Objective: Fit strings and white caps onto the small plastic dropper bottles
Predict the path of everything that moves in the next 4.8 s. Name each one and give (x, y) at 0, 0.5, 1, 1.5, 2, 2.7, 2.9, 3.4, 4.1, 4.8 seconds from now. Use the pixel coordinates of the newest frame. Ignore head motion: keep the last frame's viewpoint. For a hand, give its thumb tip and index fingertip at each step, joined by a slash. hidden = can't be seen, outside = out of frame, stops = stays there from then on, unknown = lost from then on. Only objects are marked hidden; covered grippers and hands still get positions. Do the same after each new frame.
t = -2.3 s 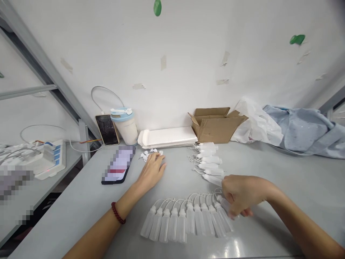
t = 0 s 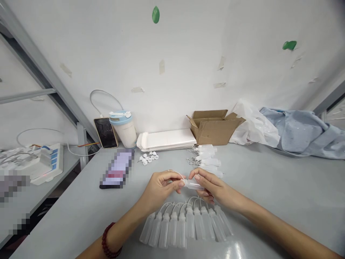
small translucent dropper bottle: (194, 185) (193, 184) (195, 186) (190, 184) (192, 183) (191, 182) (191, 182) (192, 180) (194, 170) (207, 160)
white needle-tip cap: (183, 183) (182, 182) (184, 184) (181, 183) (184, 183) (182, 182) (183, 182) (182, 183) (185, 170) (198, 159)
left hand: (185, 183)/(187, 183) (185, 181)/(188, 185) (186, 187)/(190, 189) (186, 184)/(185, 191) (185, 182)/(185, 194) (185, 182)/(184, 196) (184, 185)/(187, 189) (185, 180)/(185, 197) (172, 174)/(176, 172) (156, 163)/(162, 162)
right hand: (196, 175)/(192, 182) (195, 174)/(192, 181) (194, 175)/(193, 184) (192, 185)/(190, 186) (194, 176)/(201, 192) (194, 180)/(191, 186) (194, 177)/(193, 188) (197, 182)/(189, 179) (200, 170)/(197, 171) (207, 161)/(207, 160)

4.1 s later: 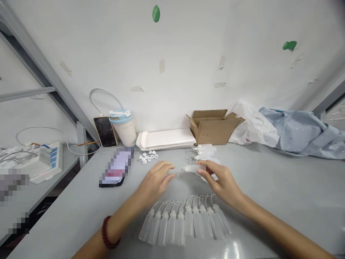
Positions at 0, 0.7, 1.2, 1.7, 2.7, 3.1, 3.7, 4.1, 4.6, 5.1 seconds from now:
small translucent dropper bottle: (193, 169) (206, 160) (207, 162) (207, 162) hidden hidden hidden hidden hidden hidden
small translucent dropper bottle: (222, 219) (222, 219) (222, 219) (224, 218) (195, 188) (190, 183) (190, 184) (191, 182) (191, 183) (191, 185)
white needle-tip cap: (185, 169) (198, 159) hidden hidden hidden hidden hidden hidden hidden hidden
white needle-tip cap: hidden (154, 154) (164, 169) (171, 174) (183, 184) (183, 183) (182, 182) (183, 182) (183, 183) (183, 185)
left hand: (171, 173)/(175, 171) (155, 162)/(161, 161) (166, 170)/(164, 171) (174, 177)/(172, 175) (186, 188)/(188, 187) (185, 186)/(185, 187) (185, 181)/(184, 188) (185, 186)/(188, 184) (185, 186)/(189, 185) (186, 187)/(186, 192)
right hand: (199, 169)/(196, 170) (207, 160)/(206, 159) (224, 199)/(236, 204) (226, 215)/(242, 221) (194, 192)/(190, 194) (193, 180)/(190, 181) stops

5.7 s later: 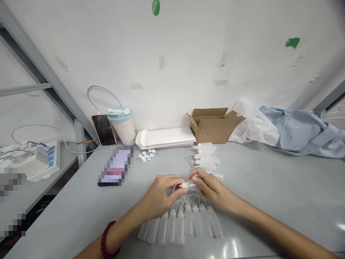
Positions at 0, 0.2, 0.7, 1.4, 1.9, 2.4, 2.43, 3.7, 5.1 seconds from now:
small translucent dropper bottle: (191, 185) (192, 185) (192, 188) (194, 190) (210, 156) (205, 157) (205, 157) (208, 158) hidden
small translucent dropper bottle: (215, 222) (215, 222) (215, 222) (215, 222) (215, 222) (215, 222) (215, 222) (199, 186) (192, 181)
white needle-tip cap: (184, 185) (184, 185) (185, 188) (186, 189) (197, 156) (196, 158) (196, 158) hidden hidden
white needle-tip cap: hidden hidden hidden hidden (141, 157) (145, 159) (145, 159) (180, 181) (184, 178)
left hand: (187, 188)/(186, 197) (187, 187)/(190, 188) (186, 184)/(180, 201) (189, 191)/(186, 195) (139, 157)/(144, 156) (145, 162)/(147, 162) (145, 163)/(147, 163) (182, 182)/(184, 174) (183, 179)/(182, 177)
right hand: (193, 176)/(190, 183) (193, 176)/(190, 182) (192, 178)/(190, 183) (190, 177)/(193, 185) (210, 152)/(211, 152) (210, 155)/(209, 155) (210, 155)/(210, 155) (198, 185)/(213, 192) (192, 179)/(187, 177)

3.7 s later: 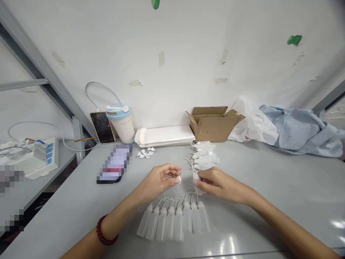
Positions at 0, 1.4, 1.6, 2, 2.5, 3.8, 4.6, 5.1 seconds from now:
small translucent dropper bottle: (198, 183) (191, 178) (191, 179) (191, 179) (190, 182) (190, 170) (189, 177) (190, 181)
white needle-tip cap: (179, 178) (183, 176) (183, 178) (184, 178) (183, 179) (180, 169) (180, 177) (182, 181)
left hand: (181, 179)/(182, 172) (182, 177)/(181, 174) (182, 178)/(180, 175) (184, 179)/(183, 175) (184, 183)/(183, 178) (176, 165)/(170, 160) (183, 180)/(185, 185) (185, 179)/(183, 189)
right hand: (197, 183)/(212, 190) (190, 177)/(186, 175) (191, 177)/(187, 176) (191, 175)/(189, 176) (190, 176)/(188, 176) (193, 173)/(190, 171) (192, 172)/(194, 184) (192, 184)/(185, 180)

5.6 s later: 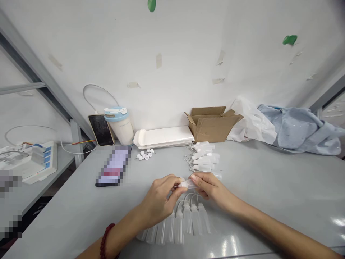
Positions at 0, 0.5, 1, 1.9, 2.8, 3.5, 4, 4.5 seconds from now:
small translucent dropper bottle: (190, 183) (190, 181) (190, 170) (204, 156) (207, 157) hidden hidden hidden
small translucent dropper bottle: (204, 219) (204, 219) (204, 219) (204, 219) (205, 218) (205, 205) (196, 185) (187, 180)
white needle-tip cap: (183, 184) (182, 181) (182, 170) (194, 156) hidden hidden hidden hidden
white needle-tip cap: hidden hidden hidden hidden (148, 160) (155, 165) (176, 178) (178, 178)
left hand: (183, 187)/(184, 191) (184, 180)/(185, 192) (174, 175)/(174, 170) (152, 158)/(155, 156) (144, 163)/(155, 157) (152, 166)/(157, 167) (175, 180)/(178, 178) (179, 181)/(180, 182)
right hand: (191, 174)/(199, 190) (192, 180)/(186, 182) (195, 173)/(190, 168) (206, 157)/(205, 152) (211, 217)/(225, 224) (205, 206)/(218, 210) (191, 187)/(190, 189) (190, 182)/(187, 183)

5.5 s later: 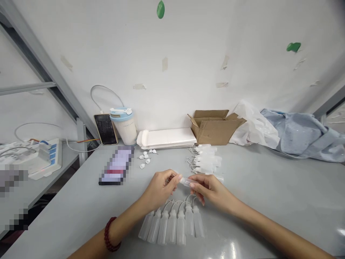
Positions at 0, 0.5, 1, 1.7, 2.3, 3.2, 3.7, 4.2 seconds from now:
white needle-tip cap: (180, 179) (181, 181) (180, 181) (182, 181) (182, 183) (184, 182) (186, 183) (185, 185)
left hand: (182, 175)/(179, 186) (183, 180)/(183, 186) (182, 177)/(174, 191) (184, 180)/(182, 189) (184, 184)/(185, 187) (186, 184)/(187, 190) (187, 186)/(188, 189) (187, 184)/(183, 198)
right hand: (189, 182)/(189, 191) (190, 182)/(193, 195) (189, 182)/(194, 197) (191, 177)/(194, 193) (190, 180)/(196, 193) (194, 181)/(192, 189) (194, 174)/(204, 192) (190, 189)/(188, 192)

